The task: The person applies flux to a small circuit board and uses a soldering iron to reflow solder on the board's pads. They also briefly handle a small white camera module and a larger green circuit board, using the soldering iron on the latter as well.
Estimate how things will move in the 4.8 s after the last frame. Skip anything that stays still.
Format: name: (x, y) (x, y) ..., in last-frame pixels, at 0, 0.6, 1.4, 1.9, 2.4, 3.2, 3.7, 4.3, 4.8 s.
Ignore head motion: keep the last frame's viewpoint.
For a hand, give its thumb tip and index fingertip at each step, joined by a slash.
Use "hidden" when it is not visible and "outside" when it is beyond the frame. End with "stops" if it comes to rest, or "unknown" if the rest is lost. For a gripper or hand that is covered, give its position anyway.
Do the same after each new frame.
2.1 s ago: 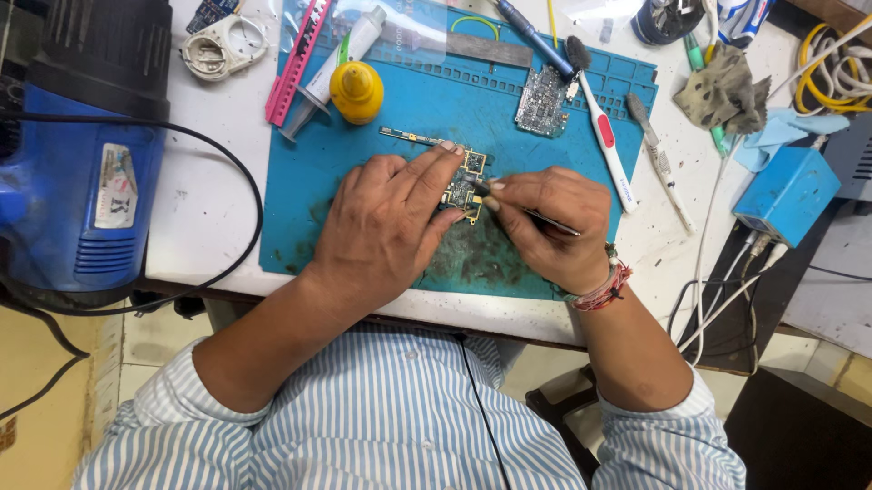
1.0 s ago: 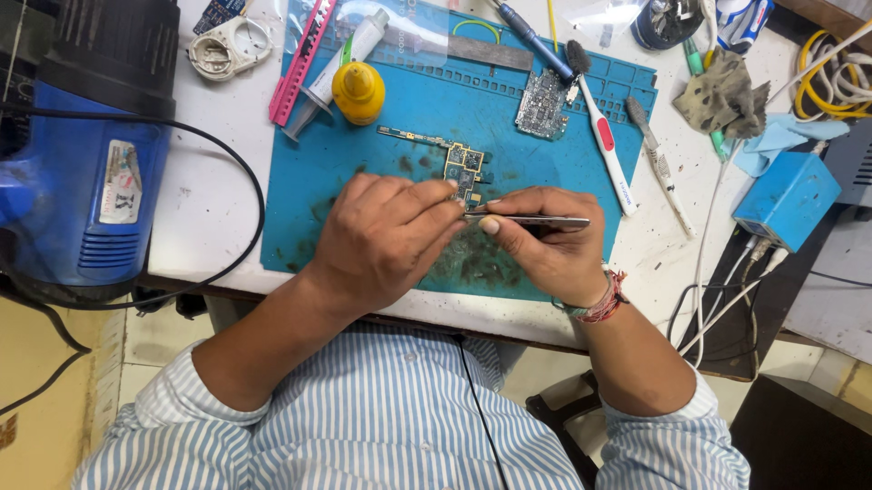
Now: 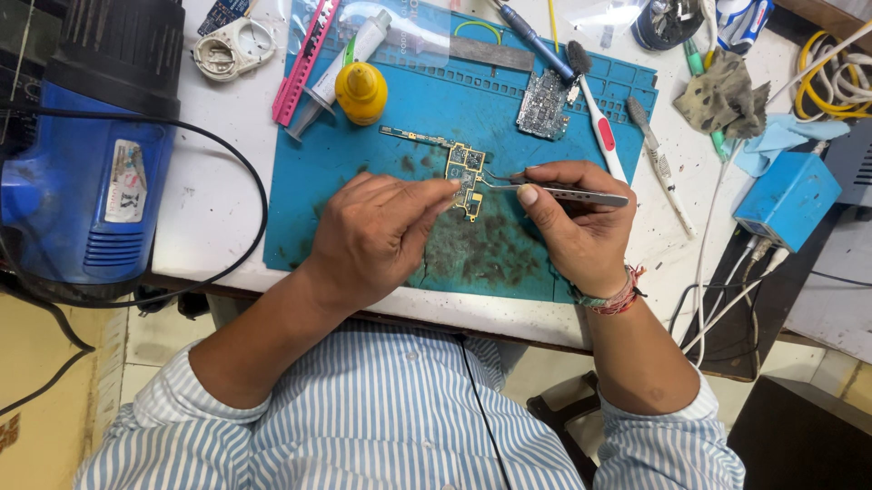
metal tweezers: (556, 193) (558, 186) (540, 212) (536, 212) (536, 212) (549, 190) (541, 191) stops
yellow squeeze bottle: (361, 93) (361, 93) (361, 93) (361, 93) (390, 113) (431, 141) (432, 144) (432, 145) (442, 108)
left hand: (443, 205)/(451, 184) (456, 215)/(410, 226) (460, 227)/(445, 210) (460, 231)/(448, 213) (462, 237)/(454, 216) (383, 139)/(403, 103) (393, 138)/(410, 124) (398, 132)/(413, 127) (420, 146)/(431, 77)
right hand: (527, 191)/(533, 174) (531, 192)/(540, 167) (506, 221)/(508, 207) (500, 225)/(504, 209) (502, 227)/(503, 212) (508, 188)/(513, 179) (504, 191)/(509, 180) stops

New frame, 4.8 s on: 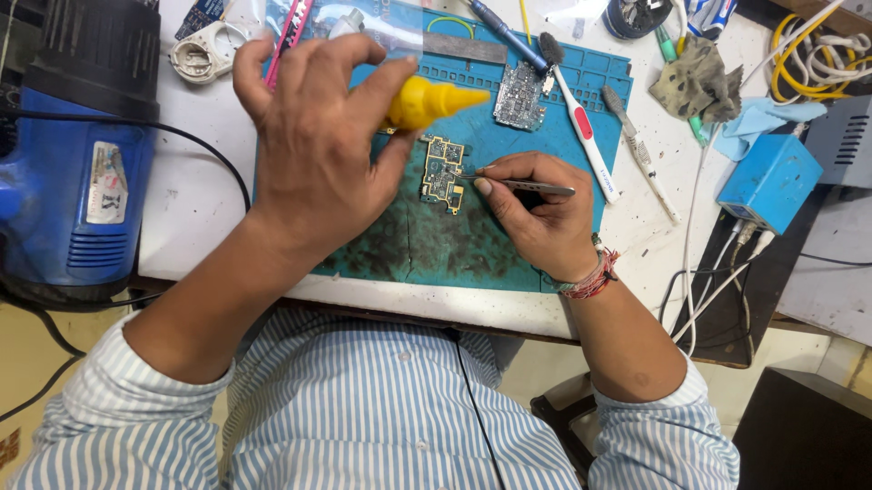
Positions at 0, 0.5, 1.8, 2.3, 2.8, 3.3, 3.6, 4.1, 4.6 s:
yellow squeeze bottle: (420, 102) (406, 38) (197, 110) stops
pink utility knife: (289, 34) (281, 58) stops
left hand: (399, 138)/(405, 69) (416, 72)/(401, 12) (204, 159)/(73, 89) (453, 218)/(429, 136) (456, 206)/(434, 133) (457, 210)/(435, 136) stops

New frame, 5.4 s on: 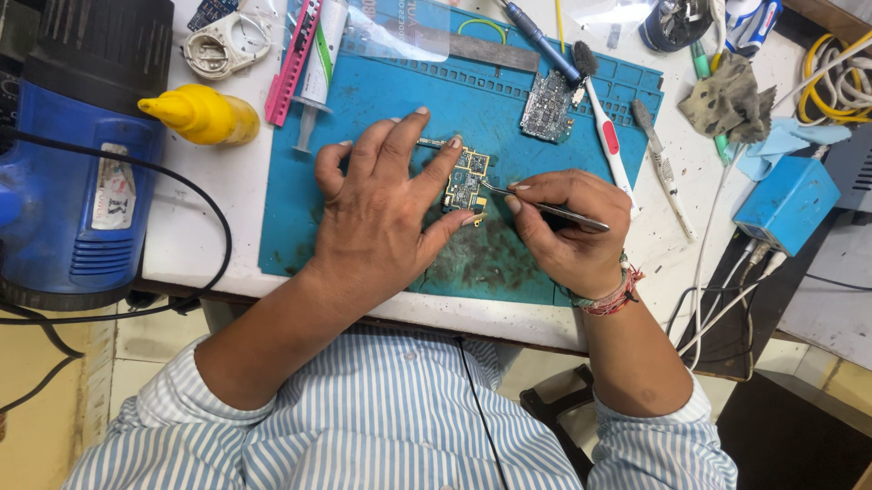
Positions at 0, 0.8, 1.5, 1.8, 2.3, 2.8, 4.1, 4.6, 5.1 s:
right hand: (517, 199)/(523, 191) (511, 203)/(517, 195) (512, 201)/(517, 194) (512, 200)/(520, 193) (510, 208)/(515, 201) (507, 215)/(512, 207) (502, 208)/(507, 199) (510, 198)/(518, 188) (508, 201)/(517, 191)

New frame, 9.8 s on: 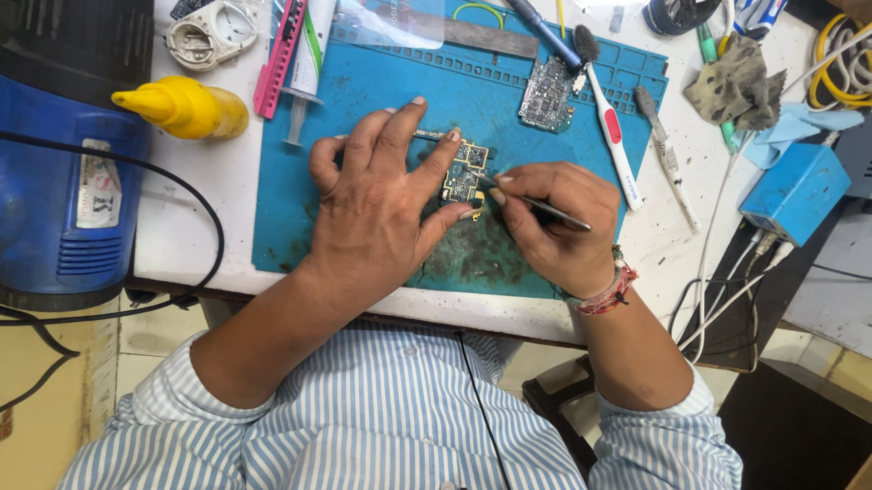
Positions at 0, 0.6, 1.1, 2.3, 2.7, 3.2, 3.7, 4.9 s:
small gold-edged circuit board: (465, 173) (465, 172) (465, 173) (464, 174) (465, 176) (468, 176) (448, 183) (451, 170)
metal tweezers: (537, 204) (538, 203) (543, 208) (543, 208) (562, 197) (552, 200) (486, 187) (523, 182)
left hand: (467, 216)/(451, 141) (469, 216)/(453, 141) (468, 216)/(452, 141) (468, 218)/(451, 144) (464, 216)/(455, 144) (449, 201)/(457, 185) (425, 182)/(401, 187) (421, 201)/(416, 186)
right hand: (502, 194)/(509, 184) (504, 191)/(512, 184) (509, 197)/(516, 190) (508, 203)/(516, 195) (528, 187)/(534, 181) (517, 203)/(522, 188) (471, 214)/(459, 179) (483, 193)/(502, 152)

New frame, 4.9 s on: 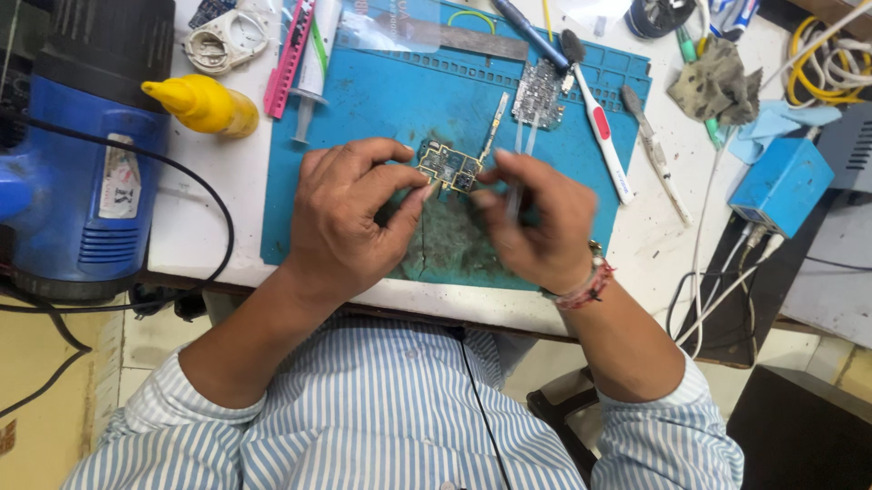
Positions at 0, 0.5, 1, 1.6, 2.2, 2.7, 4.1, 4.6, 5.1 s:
small gold-edged circuit board: (451, 166) (447, 163) (439, 159) (431, 157) (438, 172) (453, 173) stops
metal tweezers: (519, 177) (565, 169) hidden hidden (552, 163) (528, 185) (519, 192) (537, 188) (519, 203)
left hand: (422, 196)/(418, 181) (426, 194)/(427, 179) (423, 194)/(426, 171) (421, 191)/(424, 168) (404, 193)/(402, 139) (436, 209)/(435, 193) (442, 206)/(431, 193) (455, 221)/(433, 191) (448, 211)/(436, 189)
right hand: (481, 189)/(498, 148) (536, 152)/(530, 133) outside outside (519, 170)/(524, 159) (511, 190)/(514, 179) (494, 201)/(497, 188) (513, 188)/(521, 180) (489, 192)/(502, 191)

